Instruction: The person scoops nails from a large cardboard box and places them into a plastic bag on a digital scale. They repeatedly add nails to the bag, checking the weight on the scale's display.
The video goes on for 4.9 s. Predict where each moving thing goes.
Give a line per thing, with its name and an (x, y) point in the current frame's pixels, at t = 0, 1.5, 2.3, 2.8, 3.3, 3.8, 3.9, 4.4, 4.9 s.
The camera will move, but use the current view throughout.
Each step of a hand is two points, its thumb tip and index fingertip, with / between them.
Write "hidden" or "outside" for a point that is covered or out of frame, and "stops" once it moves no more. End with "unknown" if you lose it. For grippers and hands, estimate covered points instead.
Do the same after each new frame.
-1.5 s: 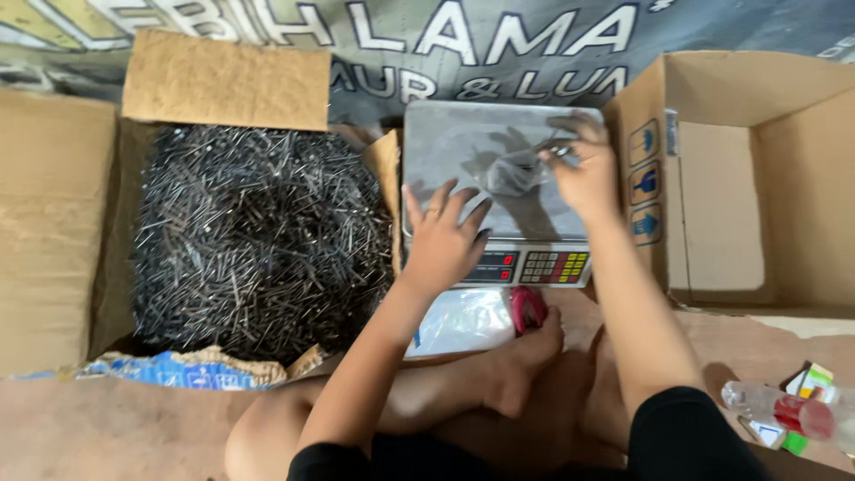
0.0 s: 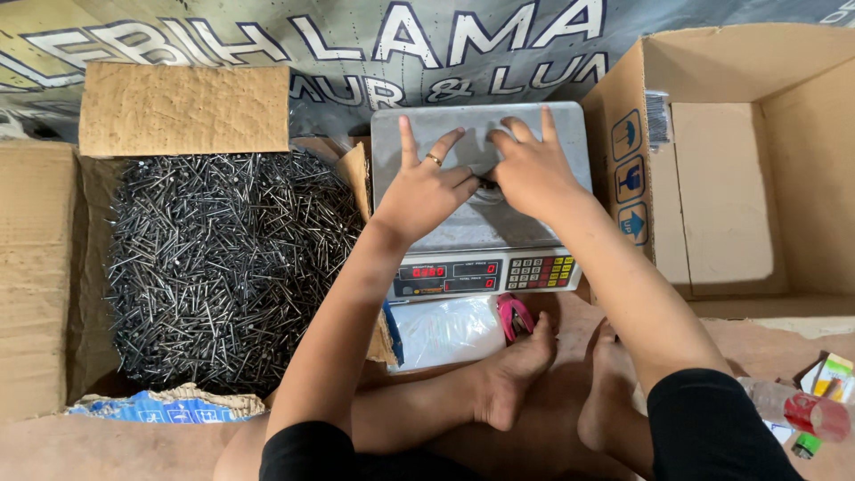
right hand: (496, 182)/(493, 179) (499, 187)/(500, 175) (507, 190)/(507, 178) (497, 184)/(499, 176) (496, 191)/(499, 169) (510, 185)/(514, 166) (513, 184)/(516, 168) (501, 192)/(500, 182) (503, 175)/(521, 177)

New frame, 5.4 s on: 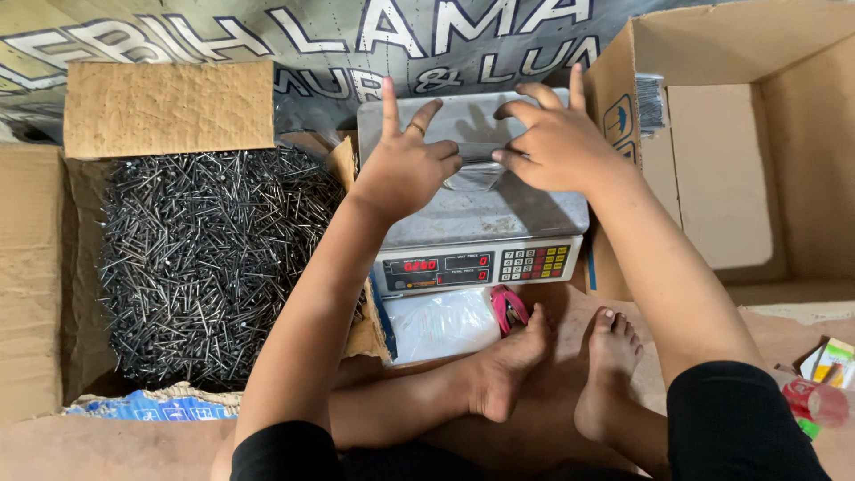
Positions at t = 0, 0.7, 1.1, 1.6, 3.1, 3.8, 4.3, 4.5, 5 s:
left hand: (453, 164)/(450, 165) (454, 173)/(458, 174) (456, 178)/(453, 184) (454, 179)/(463, 185) (236, 288)/(172, 262) (256, 286)/(198, 255) (260, 286)/(208, 253) (259, 285)/(207, 253) (254, 281)/(257, 264)
right hand: (493, 155)/(512, 164) (515, 161)/(511, 166) (516, 181)/(508, 175) (492, 169)/(493, 164) (319, 270)/(304, 256) (312, 259)/(301, 252) (301, 262)/(297, 262) (312, 243)/(313, 246) (289, 277)/(292, 270)

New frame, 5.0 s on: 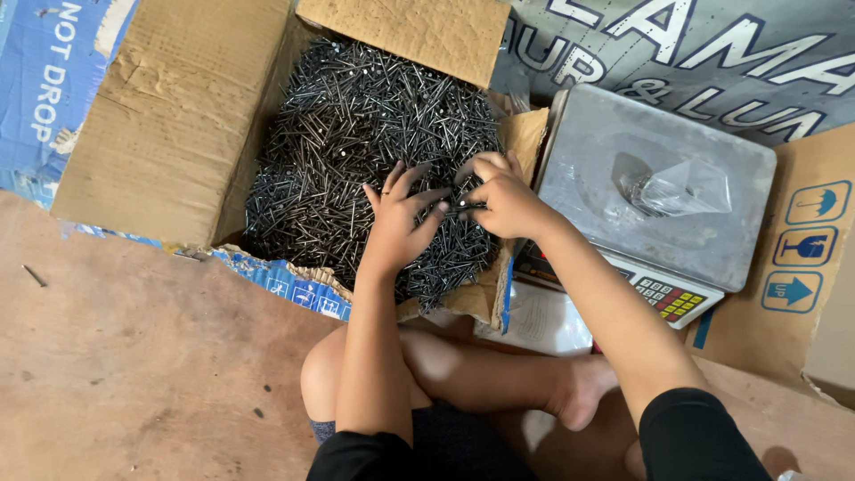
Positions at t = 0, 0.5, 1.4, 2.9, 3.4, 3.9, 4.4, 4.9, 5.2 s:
small clear plastic bag: (683, 190) (683, 190) (683, 190) (674, 202) (665, 203) (667, 200) (669, 200) (667, 193) (667, 193)
bunch of dark nails: (465, 204) (473, 186) (464, 199) (676, 191) (673, 191) (671, 191) hidden hidden hidden
left hand: (449, 207)/(452, 193) (423, 185)/(424, 184) (451, 198)/(442, 178) (655, 179)/(673, 185) (655, 179)/(675, 185) (659, 177)/(675, 183) (663, 182)/(684, 183) (430, 216)/(428, 176) (422, 207)/(403, 165)
right hand: (459, 217)/(461, 211) (468, 198)/(472, 191) (460, 205)/(466, 207) (677, 198)/(685, 193) (671, 206)/(679, 186) (675, 205)/(681, 194) (663, 202)/(677, 188) (582, 218)/(589, 202) (476, 204)/(479, 176)

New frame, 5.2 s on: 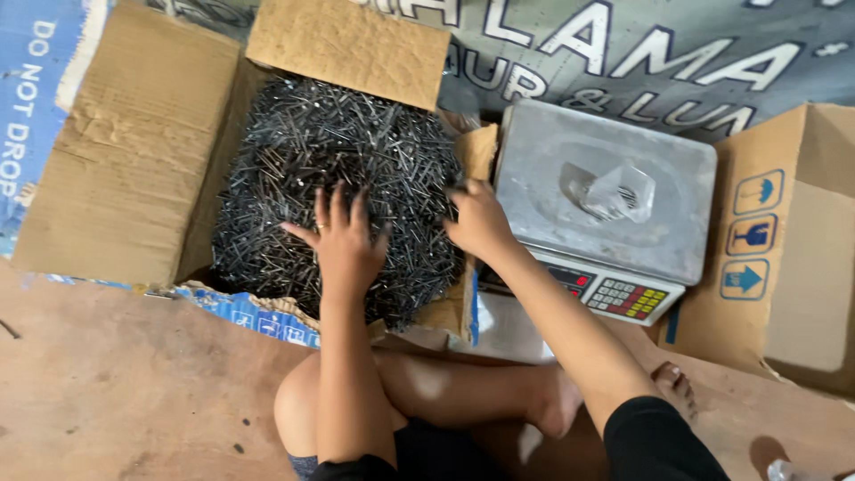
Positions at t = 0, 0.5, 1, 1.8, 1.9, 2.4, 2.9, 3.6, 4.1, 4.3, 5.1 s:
bunch of dark nails: hidden hidden hidden (414, 219) (410, 226) (413, 232) (419, 233) (419, 213) (528, 209) (643, 179) (626, 196)
left hand: (388, 228)/(365, 189) (394, 222)/(368, 181) (399, 221)/(374, 182) (388, 217)/(369, 184) (382, 215)/(366, 184) (389, 217)/(364, 184) (386, 215)/(367, 186) (393, 219)/(385, 197) (433, 231)/(426, 200) (522, 240)/(539, 201) (610, 189)/(616, 188)
right hand: (443, 221)/(444, 194) (418, 201)/(448, 181) (426, 204)/(442, 191) (412, 229)/(416, 221) (409, 238)/(416, 229) (412, 245)/(409, 228) (415, 240)/(419, 234) (410, 221)/(409, 209) (512, 215)/(517, 206) (631, 186)/(641, 178) (635, 199)/(632, 196)

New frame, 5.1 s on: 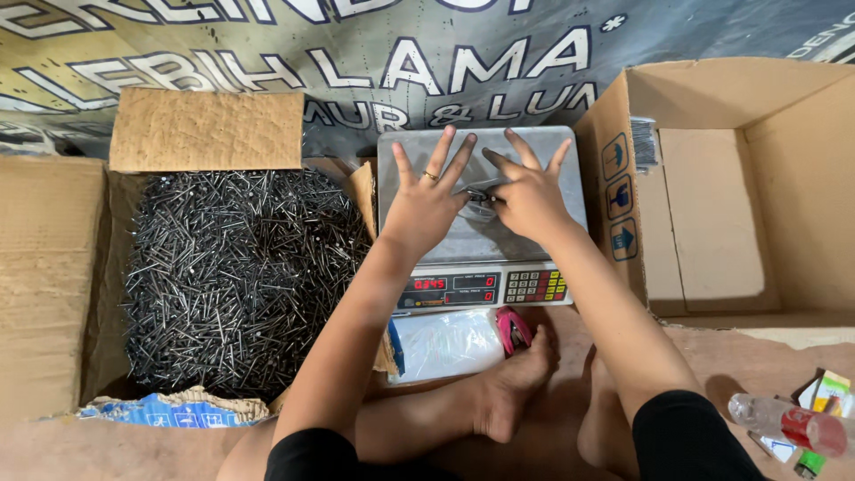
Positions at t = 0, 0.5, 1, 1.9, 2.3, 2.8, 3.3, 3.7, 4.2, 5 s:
left hand: (456, 200)/(463, 197) (450, 198)/(457, 201) (453, 199)/(462, 198) (459, 199)/(469, 196) (459, 198)/(470, 193) (458, 198)/(463, 192) (432, 243)/(435, 211) (336, 310)/(313, 277) (294, 317)/(249, 287) (283, 296)/(241, 269)
right hand: (491, 199)/(487, 198) (488, 202)/(484, 190) (496, 205)/(495, 197) (483, 210)/(483, 201) (479, 204)/(479, 197) (491, 201)/(489, 184) (547, 221)/(549, 193) (553, 238)/(556, 224) (427, 304)/(423, 289) (325, 284)/(334, 257)

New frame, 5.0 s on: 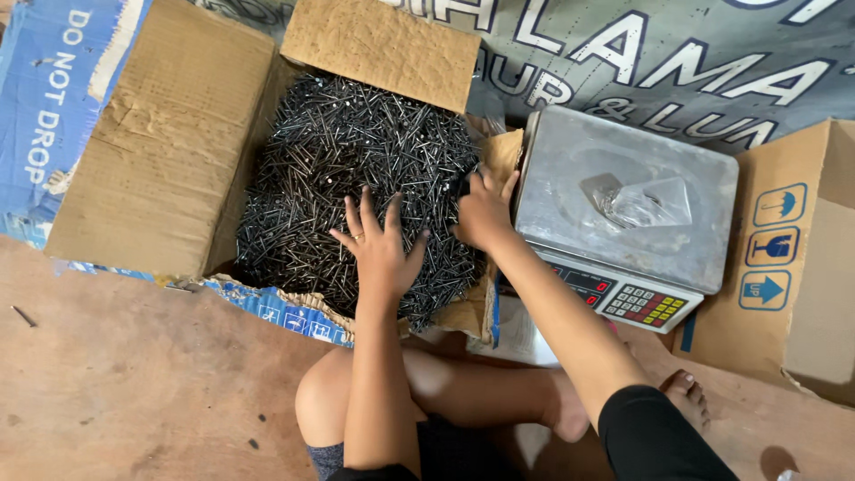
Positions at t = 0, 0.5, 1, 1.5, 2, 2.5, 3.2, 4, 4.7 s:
bunch of dark nails: hidden hidden hidden (439, 213) (423, 214) (417, 216) (422, 216) (420, 222) (426, 223)
left hand: (428, 235)/(398, 194) (438, 238)/(411, 199) (437, 239)/(409, 201) (424, 227)/(416, 214) (432, 224)/(424, 212) (418, 216)/(418, 208) (430, 220)/(431, 205) (425, 222)/(429, 215) (425, 219)/(428, 214)
right hand: (450, 236)/(462, 212) (450, 232)/(460, 215) (453, 231)/(457, 220) (435, 223)/(443, 221) (428, 226)/(427, 226) (415, 227)/(418, 226) (427, 231)/(423, 236) (421, 241)/(413, 240) (422, 245)/(426, 240)

